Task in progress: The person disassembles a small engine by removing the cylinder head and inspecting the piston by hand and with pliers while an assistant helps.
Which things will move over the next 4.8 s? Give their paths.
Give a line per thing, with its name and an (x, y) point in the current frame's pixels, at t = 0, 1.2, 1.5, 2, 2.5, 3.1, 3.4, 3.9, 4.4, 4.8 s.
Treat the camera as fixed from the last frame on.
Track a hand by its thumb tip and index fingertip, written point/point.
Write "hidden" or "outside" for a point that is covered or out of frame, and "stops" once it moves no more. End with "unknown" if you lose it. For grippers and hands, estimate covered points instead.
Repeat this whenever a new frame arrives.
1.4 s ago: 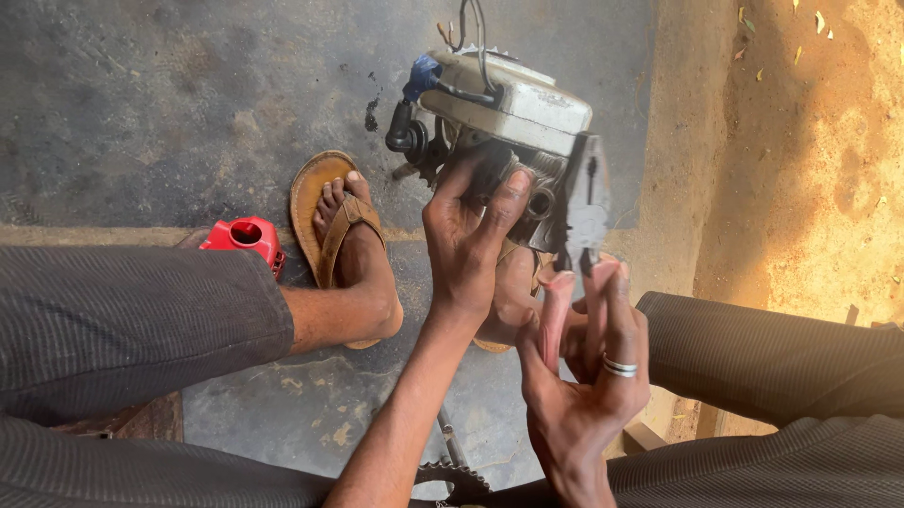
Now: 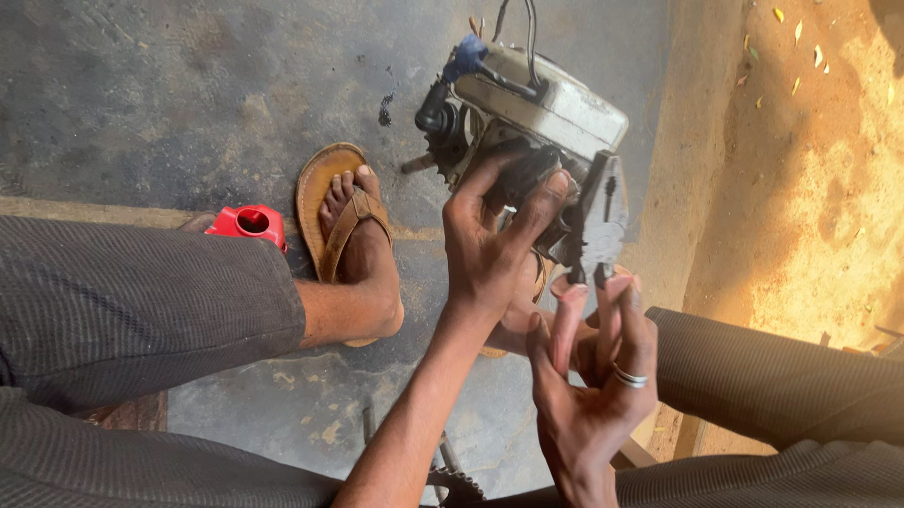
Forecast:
pink-handled pliers: (593, 265) hidden hidden (580, 206) stops
finned metal cylinder head: (551, 212) (505, 184) (532, 210) (793, 307) (772, 252) (708, 168) (686, 190) (673, 210) (654, 227) (631, 243)
left hand: (557, 187)/(551, 158) (544, 186)/(533, 152) (506, 160)/(531, 154) (529, 198)/(523, 145) (514, 184)/(514, 127) (527, 194)/(536, 151) (539, 206)/(555, 165) (532, 206)/(556, 163) (528, 201)/(564, 159) (530, 199)/(568, 165)
right hand: (540, 327)/(636, 285) (544, 311)/(632, 193) (576, 276)/(628, 202) (835, 332)/(805, 312) (791, 317)/(762, 292) (728, 252)/(719, 204) (694, 255)/(692, 210) (681, 271)/(680, 223) (660, 275)/(666, 221) (637, 273)/(653, 228)

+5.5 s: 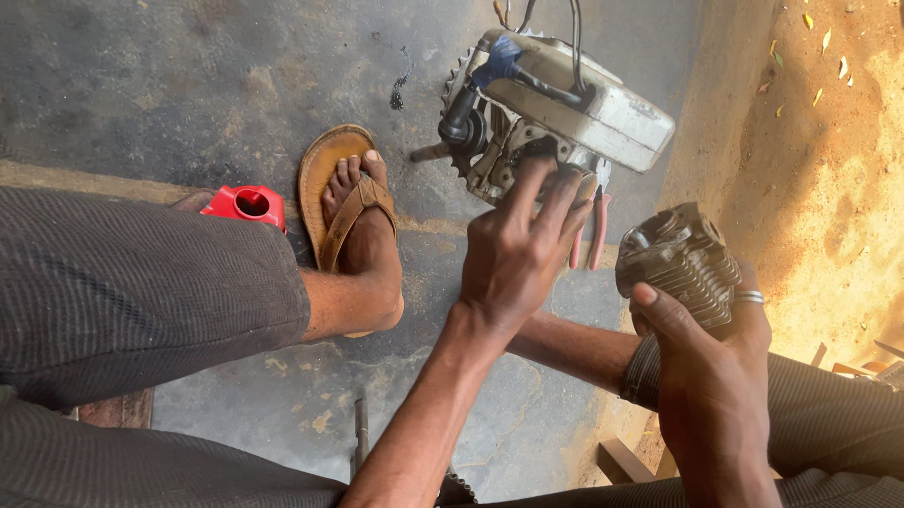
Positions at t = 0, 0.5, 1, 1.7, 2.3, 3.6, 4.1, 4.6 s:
pink-handled pliers: (596, 216) (596, 216) (596, 216) (591, 231) (588, 243) (630, 245) (637, 264) (616, 206)
finned metal cylinder head: (679, 268) (659, 274) (544, 264) (441, 256) stops
small engine with white casing: (562, 113) (543, 108) (553, 106) (550, 112) (566, 114) (582, 108) (573, 100) (545, 96)
left hand: (583, 203)/(574, 173) (585, 195)/(573, 177) (554, 208)/(573, 160) (557, 194)/(570, 146) (556, 208)/(572, 165) (568, 214)/(572, 159) (562, 205)/(567, 157) (574, 195)/(573, 150)
right hand: (644, 290)/(675, 241) (617, 297)/(668, 254) (446, 284)/(472, 250) (566, 220)/(605, 197) (591, 219)/(587, 223) (672, 293)/(626, 251) (703, 311)/(658, 284) (646, 238)/(637, 206)

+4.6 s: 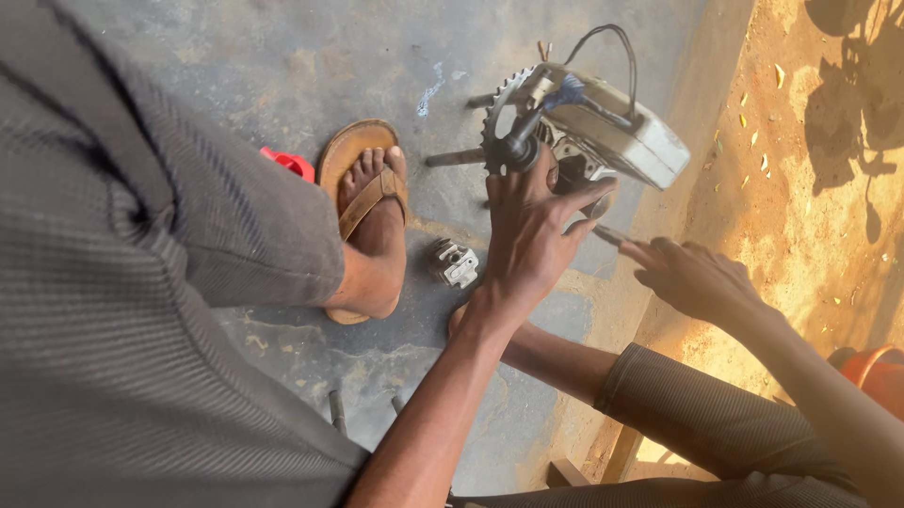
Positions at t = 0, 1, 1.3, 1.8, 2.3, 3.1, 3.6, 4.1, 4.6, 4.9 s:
pink-handled pliers: (621, 243) (688, 264) (696, 266) (683, 280) (702, 270) (725, 261) (659, 277) (701, 270) (701, 259) (704, 261)
left hand: (600, 224)/(610, 185) (594, 229)/(601, 198) (592, 232)/(603, 203) (584, 237)/(599, 207) (588, 234)/(599, 208) (597, 236)/(607, 203) (588, 231)/(601, 202) (595, 230)/(605, 195) stops
right hand: (635, 277)/(629, 249) (698, 320)/(699, 300) (699, 312)/(707, 286) (696, 336)/(717, 307) (702, 332)/(707, 301) (680, 321)/(692, 282) (689, 327)/(702, 290) (687, 327)/(699, 292) (671, 329)/(682, 302) (651, 331)/(658, 310)

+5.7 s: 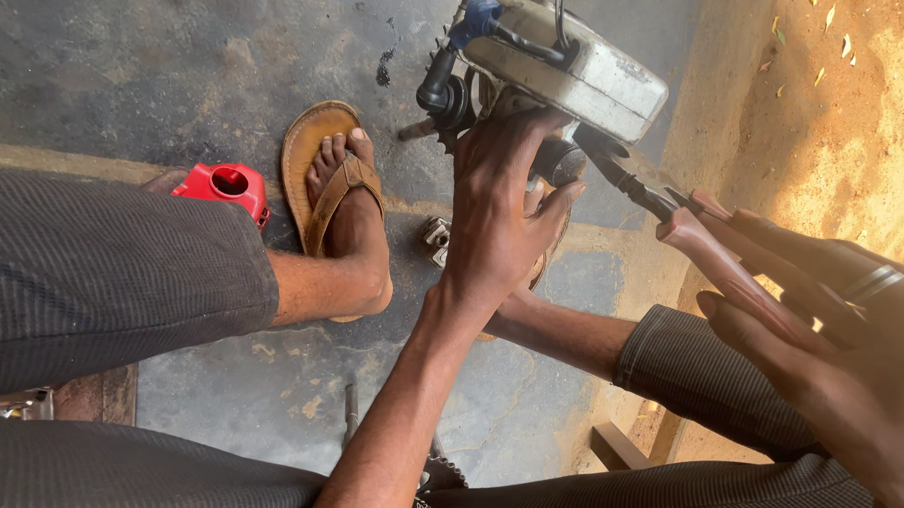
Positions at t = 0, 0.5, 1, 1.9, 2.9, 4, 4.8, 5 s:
pink-handled pliers: (688, 223) (654, 219) (778, 197) (728, 215) (643, 227) hidden (575, 224) (575, 224)
finned metal cylinder head: (436, 240) (436, 240) (436, 240) (436, 240) (436, 240) (436, 240) (483, 282) (494, 293)
small engine with white casing: (551, 76) (549, 76) (551, 73) (542, 76) (553, 81) (551, 73) (570, 77) (569, 72)
left hand: (583, 190)/(567, 118) (579, 189)/(550, 106) (581, 189)/(558, 130) (577, 178)/(551, 140) (579, 188)/(545, 106) (556, 193)/(571, 134) (549, 191)/(595, 150) (555, 198)/(589, 147)
right hand: (715, 309)/(727, 255) (691, 290)/(710, 240) (747, 296)/(766, 254) (744, 305)/(768, 297) (684, 276)/(678, 199) (579, 211)/(603, 172) (437, 293)/(443, 267) (475, 320)/(486, 297)

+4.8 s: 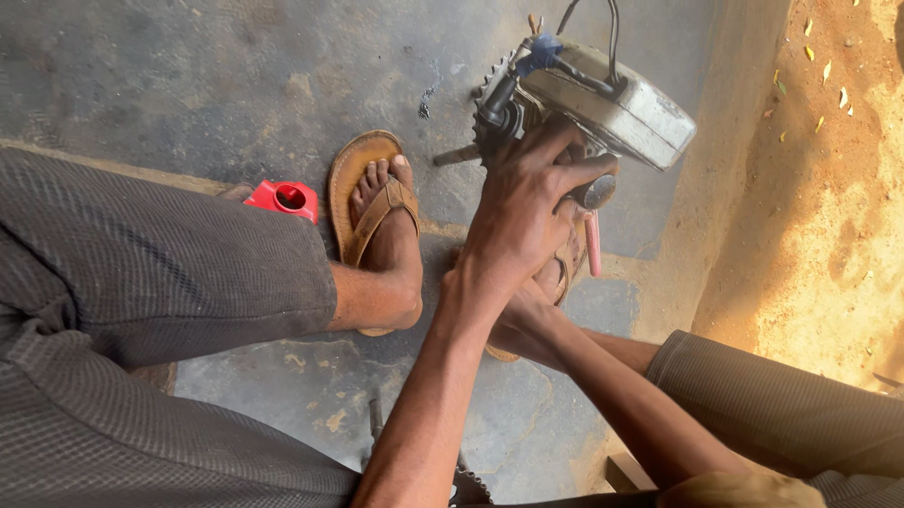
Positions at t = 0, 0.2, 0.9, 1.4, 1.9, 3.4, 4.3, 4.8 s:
finned metal cylinder head: (507, 286) (519, 295) (639, 227) (621, 212) (620, 208) (735, 278) (618, 195) (624, 192)
left hand: (570, 205)/(613, 170) (576, 211)/(608, 167) (566, 190)/(601, 166) (569, 178)/(607, 167) (568, 188)/(607, 174) (574, 182)/(594, 164) (557, 189)/(598, 149) (573, 195)/(590, 152)
right hand: (456, 300)/(461, 276) (494, 324)/(504, 303) (638, 256)/(650, 201) (614, 256)/(644, 213) (611, 260)/(674, 182) (784, 301)/(779, 258) (611, 250)/(647, 178) (610, 243)/(649, 168)

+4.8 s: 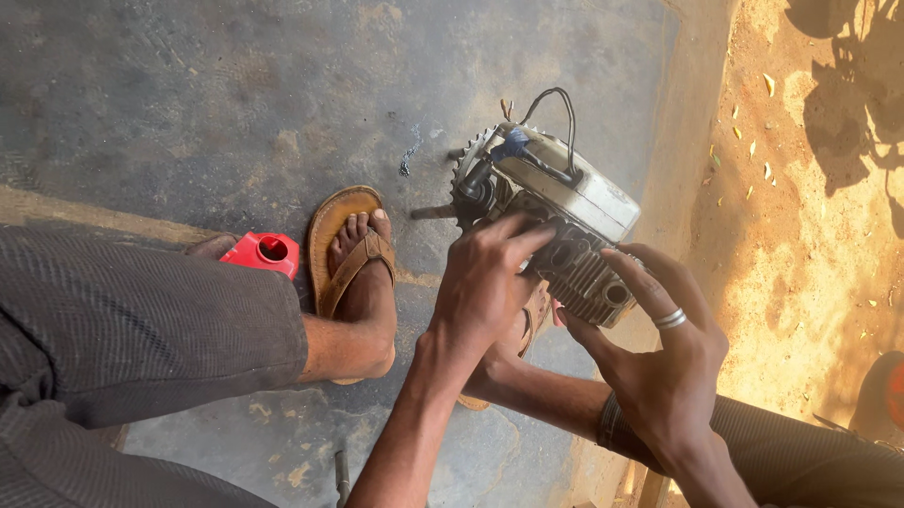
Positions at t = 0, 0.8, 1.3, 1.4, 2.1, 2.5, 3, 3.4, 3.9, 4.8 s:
pink-handled pliers: (555, 312) (555, 312) (555, 312) (555, 312) (555, 312) (565, 266) (795, 262) (744, 444) (723, 407) (748, 398)
finned metal cylinder head: (582, 275) (581, 279) (577, 276) (578, 273) (568, 256) (563, 259) (546, 253) (531, 246) (536, 245) (547, 242)
left hand: (541, 266)/(556, 229) (519, 234)/(556, 225) (586, 287)/(575, 234) (597, 308)/(577, 228) (581, 291)/(570, 228) (569, 292)/(562, 222) (548, 276)/(542, 224) (532, 257)/(526, 235) (533, 250)/(533, 242) (542, 247)/(537, 227)
right hand: (573, 317)/(605, 255) (565, 320)/(605, 256) (567, 318)/(609, 246) (562, 316)/(621, 239) (551, 263)/(553, 247) (543, 256)/(553, 290) (644, 298)/(712, 266) (549, 373)/(658, 342) (557, 353)/(661, 331) (584, 368)/(697, 351)

